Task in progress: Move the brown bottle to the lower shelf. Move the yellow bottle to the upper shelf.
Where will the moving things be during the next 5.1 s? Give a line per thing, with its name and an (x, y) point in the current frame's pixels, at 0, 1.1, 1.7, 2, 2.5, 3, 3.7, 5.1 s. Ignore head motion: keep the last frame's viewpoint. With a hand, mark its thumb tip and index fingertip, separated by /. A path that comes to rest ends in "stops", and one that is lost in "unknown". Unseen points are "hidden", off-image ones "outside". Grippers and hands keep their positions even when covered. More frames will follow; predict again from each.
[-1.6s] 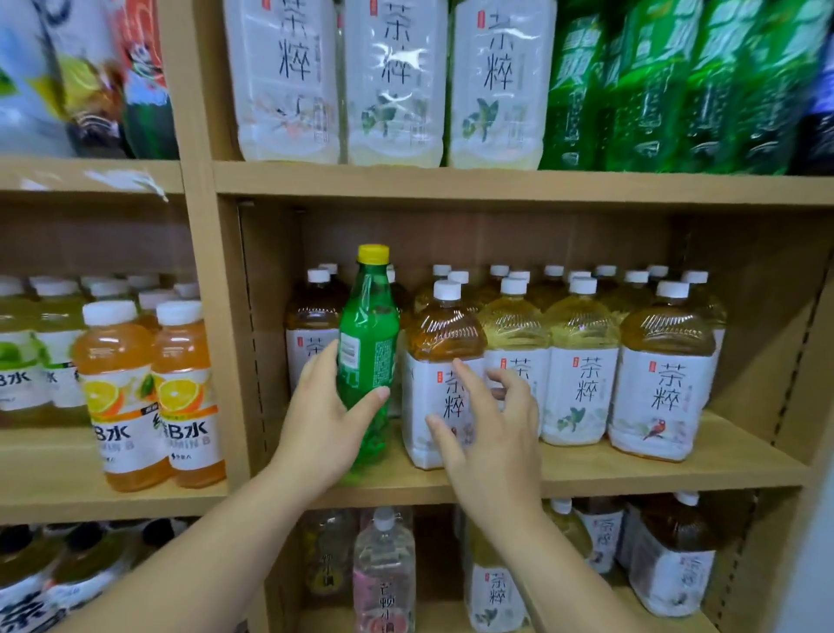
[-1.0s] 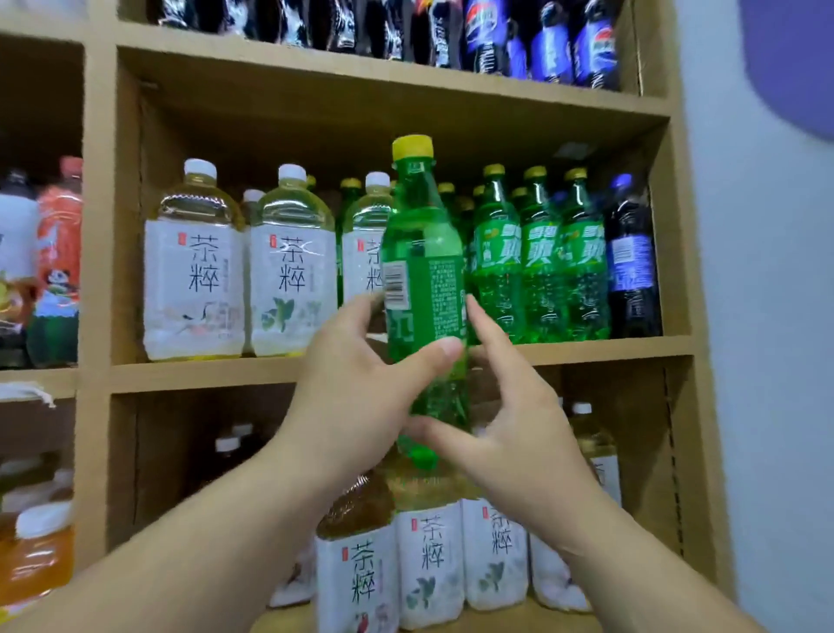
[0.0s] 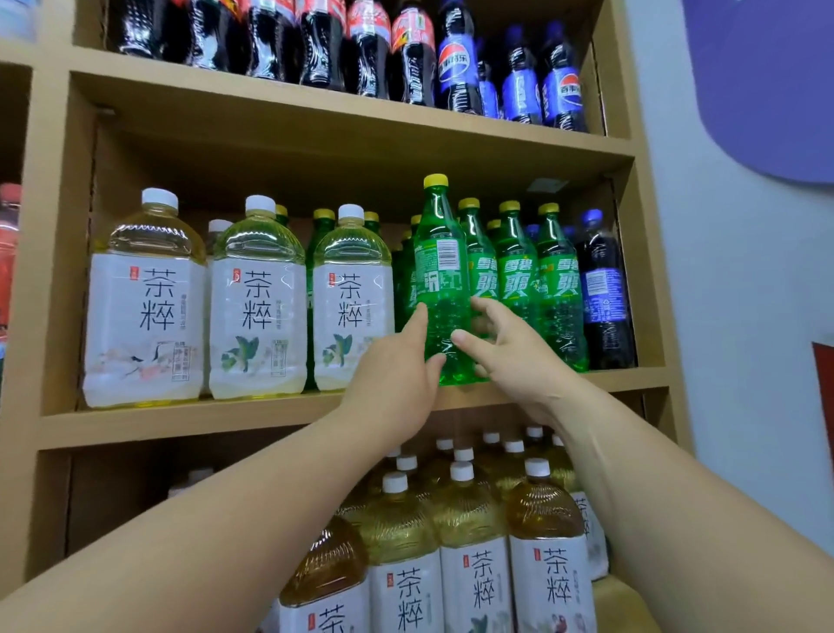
yellow tea bottle with crane label: (147, 303) (147, 303) (147, 303) (147, 303) (147, 303) (162, 292) (168, 301) (15, 374)
left hand: (441, 347)/(420, 290) (442, 355)/(430, 317) (446, 357)/(440, 336) (444, 364)/(439, 343) (268, 321)/(248, 279) (189, 303)/(88, 230) (198, 259)/(181, 202) (61, 330)/outside
right hand: (450, 331)/(468, 294) (438, 341)/(467, 315) (454, 345)/(465, 324) (456, 345)/(465, 326) (389, 320)/(406, 298) (276, 347)/(316, 289) (281, 362)/(313, 302) (287, 377)/(316, 325)

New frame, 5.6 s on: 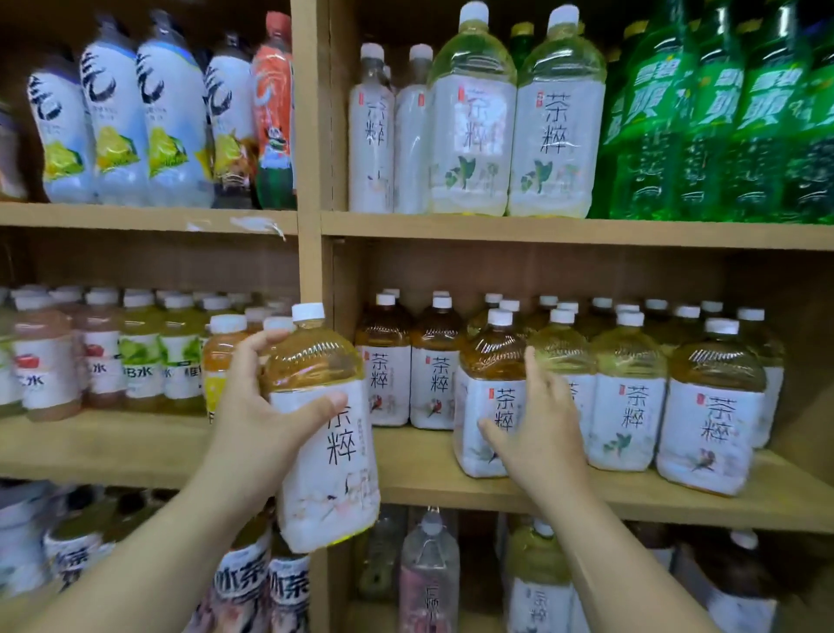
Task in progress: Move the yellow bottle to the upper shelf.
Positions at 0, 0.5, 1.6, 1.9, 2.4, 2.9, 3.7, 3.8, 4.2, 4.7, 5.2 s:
brown tea bottle with red bird label: (491, 395) (440, 390) (361, 381) stops
yellow tea bottle with crane label: (321, 431) (299, 447) (381, 431) (479, 406) (504, 384) (510, 383) (535, 386) (548, 386) (547, 374) stops
brown tea bottle with red bird label: (711, 410) (711, 410) (711, 410) (711, 410) (711, 410) (735, 404) (786, 432) (821, 448) outside outside (693, 607)
left hand: (345, 401)/(299, 337) (329, 436)/(291, 361) (418, 435)/(367, 353) (496, 405)/(461, 338) (511, 381)/(483, 327) (514, 397)/(478, 349) (537, 401)/(492, 361) (542, 409)/(490, 361) (785, 623)/(719, 531) outside/(695, 580) (686, 606)/(665, 549)
right hand: (477, 415)/(535, 341) (426, 421)/(463, 363) (505, 432)/(516, 403) (522, 434)/(526, 398) (545, 435)/(544, 391) (696, 410)/(778, 376) (746, 446)/(784, 416) (771, 469)/(818, 438) outside/(821, 610) outside/(720, 605) outside/(708, 620)

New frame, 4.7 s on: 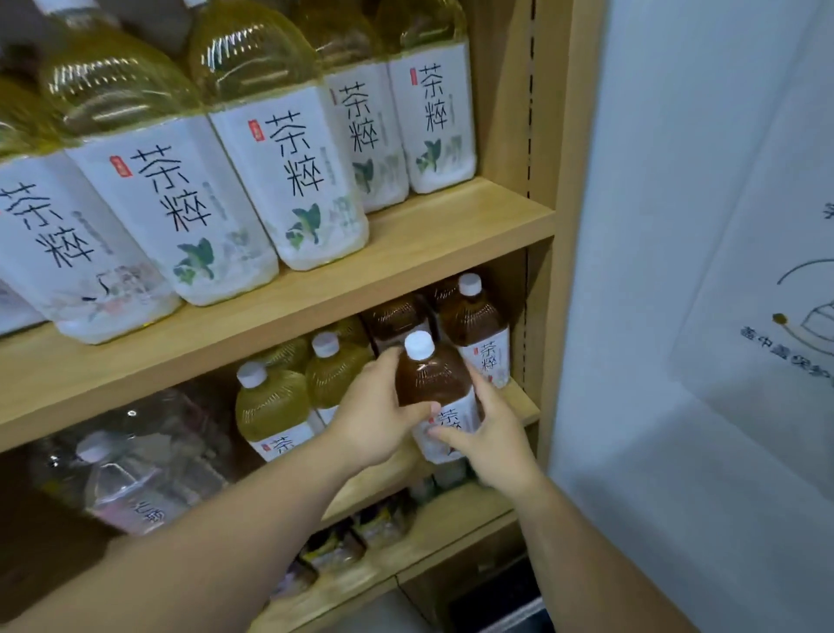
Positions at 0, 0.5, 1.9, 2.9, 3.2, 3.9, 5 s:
brown tea bottle with red bird label: (438, 398) (429, 377) (418, 371) stops
left hand: (444, 409)/(422, 353) (422, 378)/(402, 332) (42, 337)/(47, 262) unknown
right hand: (428, 432)/(457, 359) (434, 410)/(460, 371) (159, 187)/(202, 166) unknown

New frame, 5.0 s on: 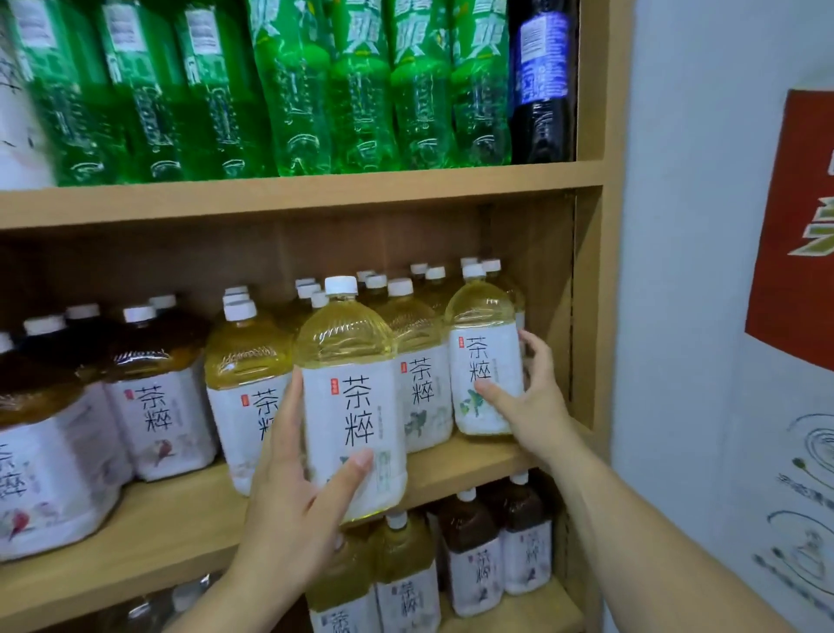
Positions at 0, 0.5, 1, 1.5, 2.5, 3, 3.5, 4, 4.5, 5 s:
yellow tea bottle with crane label: (250, 395) (250, 395) (250, 395) (250, 395) (250, 395) (250, 395) (238, 401) (239, 399) (238, 399) (226, 407)
yellow tea bottle with green leaf label: (349, 401) (368, 399) (506, 376) (566, 360) (536, 348) (534, 347) (527, 346) stops
yellow tea bottle with green leaf label: (483, 352) (473, 352) (463, 315) (479, 355) (466, 354) (464, 353) (464, 353) (463, 354) (462, 356) (452, 360)
left hand: (372, 457)/(297, 368) (386, 456)/(318, 372) (522, 426)/(460, 347) (498, 348)/(496, 285) (480, 357)/(497, 285) (377, 418)/(375, 357) (330, 441)/(199, 371) (330, 439)/(201, 370) (327, 441)/(199, 370) (226, 471)/(168, 382)
right hand: (476, 390)/(512, 333) (474, 385)/(488, 336) (514, 419)/(523, 362) (561, 398)/(609, 345) (541, 379)/(582, 337) (534, 403)/(546, 337) (474, 415)/(526, 337) (448, 420)/(510, 331) (422, 423)/(469, 335) (317, 413)/(350, 324)

